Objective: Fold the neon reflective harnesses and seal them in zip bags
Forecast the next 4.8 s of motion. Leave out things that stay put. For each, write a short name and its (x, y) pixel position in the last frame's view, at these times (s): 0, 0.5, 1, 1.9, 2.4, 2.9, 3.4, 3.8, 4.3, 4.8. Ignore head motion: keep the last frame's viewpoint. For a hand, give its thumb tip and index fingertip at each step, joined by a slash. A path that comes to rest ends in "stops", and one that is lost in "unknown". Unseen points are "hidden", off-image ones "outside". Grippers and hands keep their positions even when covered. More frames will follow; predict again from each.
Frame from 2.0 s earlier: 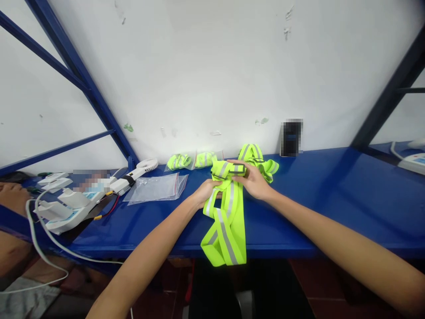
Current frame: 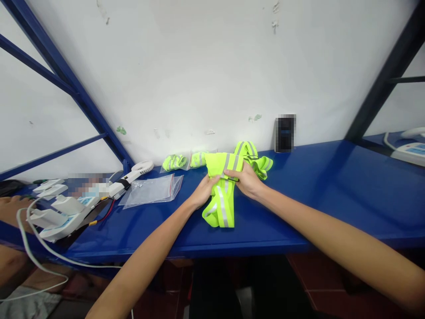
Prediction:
neon yellow reflective harness: (222, 184) (221, 181) (214, 192) (219, 177) (225, 166) (227, 165) (225, 166) (222, 170) (222, 173) (218, 178)
left hand: (221, 176)/(225, 171) (226, 189)/(225, 184) (220, 189)/(220, 179) (217, 183)/(214, 168) (217, 175)/(224, 177) (216, 174)/(213, 170) (217, 175)/(212, 181) (220, 178)/(213, 175) (222, 184)/(208, 165) (217, 177)/(205, 177)
right hand: (224, 171)/(227, 159) (225, 168)/(228, 158) (228, 187)/(214, 180) (224, 180)/(224, 164) (228, 169)/(234, 155) (231, 166)/(239, 154) (228, 168)/(236, 156) (225, 174)/(231, 162) (228, 177)/(222, 162) (218, 190)/(218, 169)

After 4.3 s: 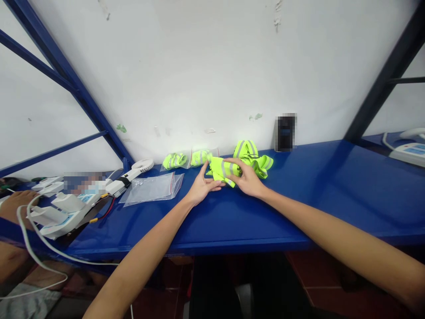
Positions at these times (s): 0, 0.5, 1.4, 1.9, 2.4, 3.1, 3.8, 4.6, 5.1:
neon yellow reflective harness: (223, 171) (218, 177) (222, 181) (226, 176) (225, 173) (227, 176) (227, 173) (218, 179) (211, 183)
clear zip bag: hidden hidden (154, 187) (156, 188) (192, 171) (197, 179) (207, 178) (207, 180) (210, 182)
left hand: (222, 182)/(209, 164) (217, 176)/(206, 176) (224, 178)/(212, 180) (177, 173)/(167, 177) (204, 175)/(206, 177) (209, 173)/(209, 178) (227, 189)/(227, 172) (221, 190)/(223, 168) (226, 188)/(229, 168)
right hand: (229, 175)/(223, 161) (219, 188)/(219, 168) (218, 186)/(221, 174) (226, 173)/(229, 168) (227, 168)/(230, 164) (226, 172)/(228, 167) (229, 166)/(234, 162) (227, 179)/(227, 168) (219, 181)/(230, 169)

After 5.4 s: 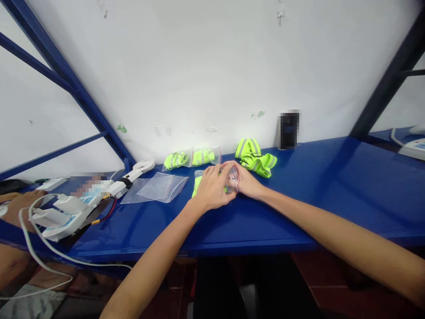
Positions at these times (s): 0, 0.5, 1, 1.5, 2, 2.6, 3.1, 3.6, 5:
neon yellow reflective harness: (211, 186) (216, 207) (215, 202) (214, 208) (216, 214) (217, 214) (219, 214) (221, 215) (219, 204)
clear zip bag: (215, 184) (217, 204) (217, 198) (216, 204) (219, 209) (219, 211) (221, 211) (222, 211) (219, 200)
left hand: (235, 191)/(235, 164) (227, 185)/(224, 186) (224, 177)/(220, 181) (221, 176)/(220, 180) (225, 177)/(223, 180) (229, 181)/(226, 184) (225, 181)/(222, 184) (221, 178)/(219, 182) (216, 172)/(217, 176)
right hand: (224, 183)/(223, 167) (227, 184)/(222, 176) (230, 170)/(229, 168) (229, 184)/(227, 185) (229, 182)/(227, 185) (229, 183)/(229, 187) (239, 190)/(242, 194) (248, 191)/(267, 200) (238, 181)/(240, 186)

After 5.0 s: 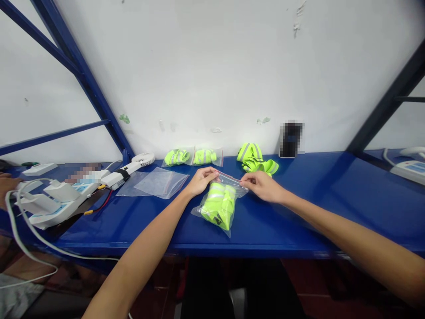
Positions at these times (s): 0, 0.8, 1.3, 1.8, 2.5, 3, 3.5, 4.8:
neon yellow reflective harness: (219, 205) (219, 204) (185, 155) (187, 157) (185, 168) (190, 164) (194, 150) (193, 147)
clear zip bag: (220, 201) (220, 198) (190, 154) (191, 156) (189, 169) (191, 164) (197, 149) (197, 147)
neon yellow reflective harness: (262, 166) (262, 166) (262, 166) (258, 168) (240, 188) (241, 187) (240, 187) (237, 192)
left hand: (220, 173)/(219, 176) (209, 164)/(217, 168) (212, 169)/(217, 173) (216, 172)/(219, 174) (204, 178)/(208, 168) (191, 159)/(191, 159) (201, 146)/(196, 143) (227, 182)/(232, 162)
right hand: (241, 184)/(241, 189) (230, 174)/(233, 179) (208, 140)/(209, 142) (263, 157)/(260, 158) (248, 179)/(236, 180) (249, 180)/(236, 179) (249, 181)/(234, 179) (242, 171)/(239, 158)

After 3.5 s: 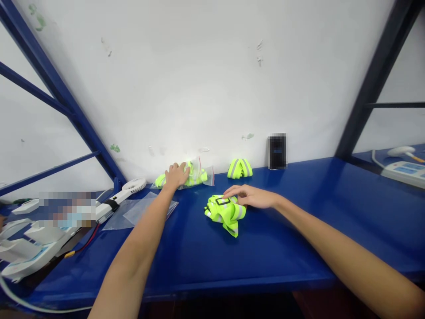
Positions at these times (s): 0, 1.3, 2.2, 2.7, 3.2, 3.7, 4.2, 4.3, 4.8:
neon yellow reflective harness: (225, 213) (220, 220) (239, 255) (233, 258) (229, 258) (221, 259) (229, 261) stops
left hand: (190, 167)/(187, 164) (215, 206)/(216, 185) (204, 187)/(213, 190) (208, 200)/(205, 178) (202, 187)/(205, 189) (205, 196)/(215, 192) (215, 201)/(217, 191) (215, 200)/(217, 191) (217, 195)/(216, 183)
right hand: (238, 202)/(223, 201) (229, 192)/(226, 178) (226, 203)/(216, 193) (229, 187)/(228, 179) (221, 195)/(216, 194) (224, 196)/(221, 185) (223, 197)/(223, 190) stops

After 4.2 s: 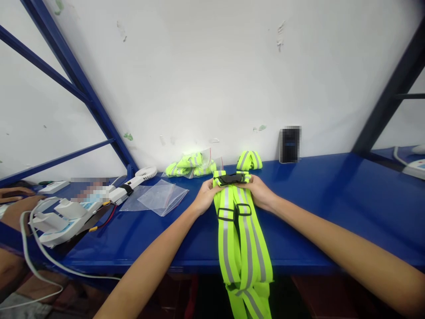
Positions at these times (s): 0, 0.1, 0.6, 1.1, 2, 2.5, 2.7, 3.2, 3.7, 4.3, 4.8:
left hand: (226, 188)/(227, 180) (226, 188)/(228, 180) (228, 183)/(226, 172) (230, 183)/(229, 180) (234, 187)/(229, 178) (232, 188)/(227, 177) (228, 186)/(223, 176) (227, 182)/(228, 177) (234, 188)/(232, 181) (237, 191)/(239, 190) (236, 190)/(234, 182)
right hand: (234, 185)/(233, 179) (234, 185)/(234, 178) (234, 184)/(235, 177) (234, 181)/(235, 170) (238, 182)/(237, 176) (240, 185)/(234, 171) (233, 191)/(228, 169) (234, 182)/(233, 164) (235, 179)/(235, 162) (241, 176)/(237, 171) (234, 182)/(236, 159)

